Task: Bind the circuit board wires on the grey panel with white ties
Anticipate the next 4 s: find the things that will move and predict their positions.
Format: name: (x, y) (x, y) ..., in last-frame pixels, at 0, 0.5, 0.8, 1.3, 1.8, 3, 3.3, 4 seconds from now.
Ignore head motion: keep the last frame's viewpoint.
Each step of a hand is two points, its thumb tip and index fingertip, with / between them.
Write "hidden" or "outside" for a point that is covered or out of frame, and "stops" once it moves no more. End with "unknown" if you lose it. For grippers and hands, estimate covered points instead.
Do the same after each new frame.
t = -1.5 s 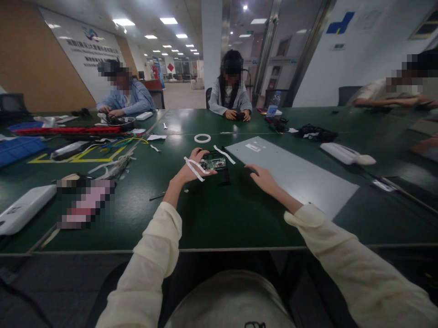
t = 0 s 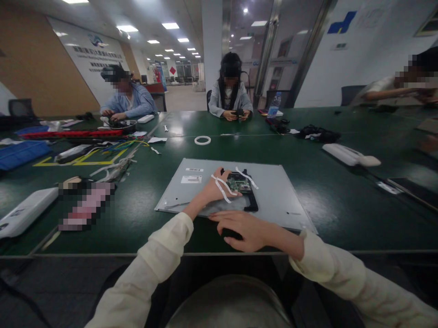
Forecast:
grey panel: (234, 194) (228, 200) stops
circuit board in black bracket with wires: (239, 186) (235, 186) (235, 186) (233, 188) (230, 187) stops
white tie strip: (226, 186) (206, 194) (198, 202) (194, 202) (186, 217) (141, 216) (144, 220) (154, 223)
white tie strip: (222, 190) (200, 199) (192, 209) (189, 208) (180, 226) (135, 226) (139, 230) (152, 232)
left hand: (239, 197)/(232, 172) (220, 205)/(214, 174) (213, 212)/(208, 181) (205, 202)/(202, 182) (201, 214)/(199, 192) (162, 199)/(166, 195) (162, 202)/(166, 198) (170, 209)/(169, 200)
right hand: (228, 243)/(220, 240) (228, 244)/(221, 242) (232, 207)/(223, 193) (237, 201)/(233, 174) (232, 199)/(232, 172) unknown

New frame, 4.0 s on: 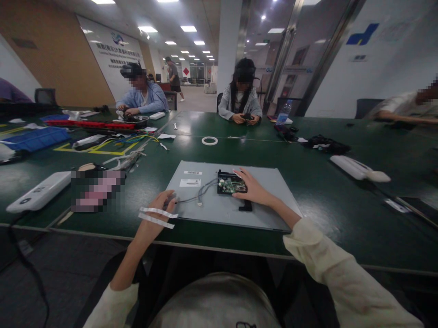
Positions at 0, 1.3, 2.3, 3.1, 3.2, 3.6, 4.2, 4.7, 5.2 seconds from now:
white tie strip: (159, 212) (229, 173) (236, 173) (240, 175) (241, 177) (249, 192) (250, 199) stops
white tie strip: (156, 220) (221, 181) (206, 170) (211, 175) (213, 177) (225, 197) (229, 204) stops
left hand: (174, 201)/(174, 192) (227, 170)/(228, 160) (228, 166)/(224, 171) (228, 169)/(225, 177) (230, 172)/(226, 178) (238, 189)/(234, 194) (241, 196)/(236, 199) stops
right hand: (233, 195)/(234, 171) (240, 179)/(242, 185) (245, 178)/(247, 184) (247, 177)/(252, 184) (247, 177)/(253, 185) (254, 188)/(261, 195) (254, 194)/(261, 201) stops

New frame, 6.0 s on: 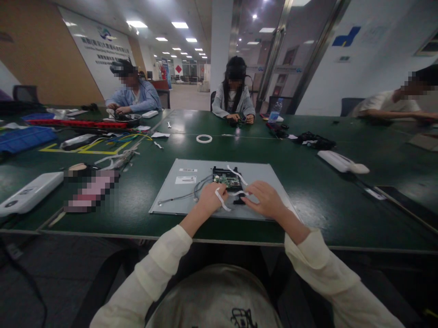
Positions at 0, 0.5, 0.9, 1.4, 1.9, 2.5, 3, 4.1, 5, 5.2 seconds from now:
white tie strip: (221, 199) (220, 197) (218, 195) (220, 192) (227, 194) (208, 173) (208, 174) (208, 176) stops
left hand: (224, 192)/(223, 194) (224, 192)/(223, 194) (226, 193)/(224, 195) (224, 194)/(223, 196) (225, 192)/(225, 195) (210, 168)/(209, 170) (206, 168)/(206, 168) (207, 172)/(207, 171) stops
right hand: (243, 199)/(246, 195) (237, 210)/(231, 210) (235, 215)/(228, 205) (228, 209)/(215, 202) (233, 200)/(228, 200) (212, 177)/(214, 177) (210, 183)/(209, 182) (210, 186)/(208, 186) (207, 188)/(208, 191) (208, 186)/(208, 190)

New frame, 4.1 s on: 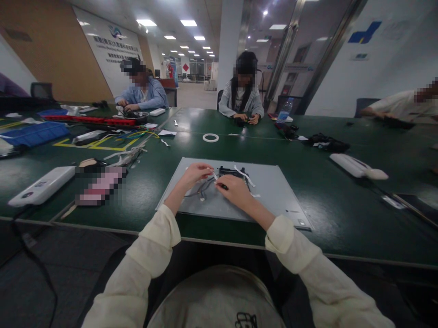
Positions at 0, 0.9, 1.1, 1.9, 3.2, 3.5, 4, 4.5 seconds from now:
grey panel: (230, 190) (230, 190) (230, 190) (230, 190) (230, 190) (230, 190) (238, 185) (264, 178)
left hand: (214, 172)/(214, 171) (212, 172)/(215, 173) (212, 174)/(215, 171) (211, 172)/(213, 173) (208, 167)/(209, 162) (205, 166)/(206, 164) stops
right hand: (217, 186)/(216, 186) (214, 188)/(215, 191) (215, 186)/(215, 190) (213, 189)/(214, 192) (206, 220)/(202, 209) (207, 222)/(200, 211) (209, 201)/(206, 193) (226, 175)/(224, 169)

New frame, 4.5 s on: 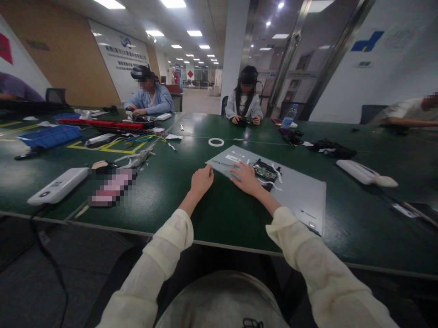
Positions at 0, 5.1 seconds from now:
grey panel: (270, 183) (316, 181)
left hand: (211, 172)/(212, 170) (218, 163)/(218, 158)

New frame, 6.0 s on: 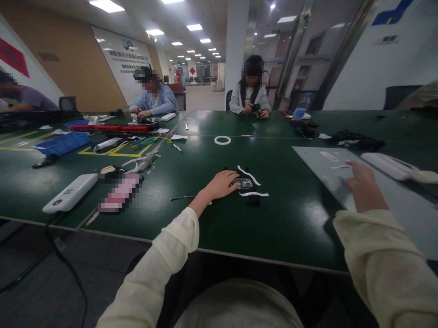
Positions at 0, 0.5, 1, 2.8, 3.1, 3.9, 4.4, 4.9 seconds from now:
grey panel: (359, 190) (359, 190) (359, 190) (359, 190) (359, 190) (359, 190) (337, 187) (331, 189)
circuit board in black bracket with wires: (243, 184) (243, 184) (243, 184) (243, 184) (243, 184) (243, 184) (242, 184) (242, 171)
white tie strip: (341, 167) (341, 167) (293, 144) (225, 181) (226, 181) (223, 183) (225, 181) (223, 172)

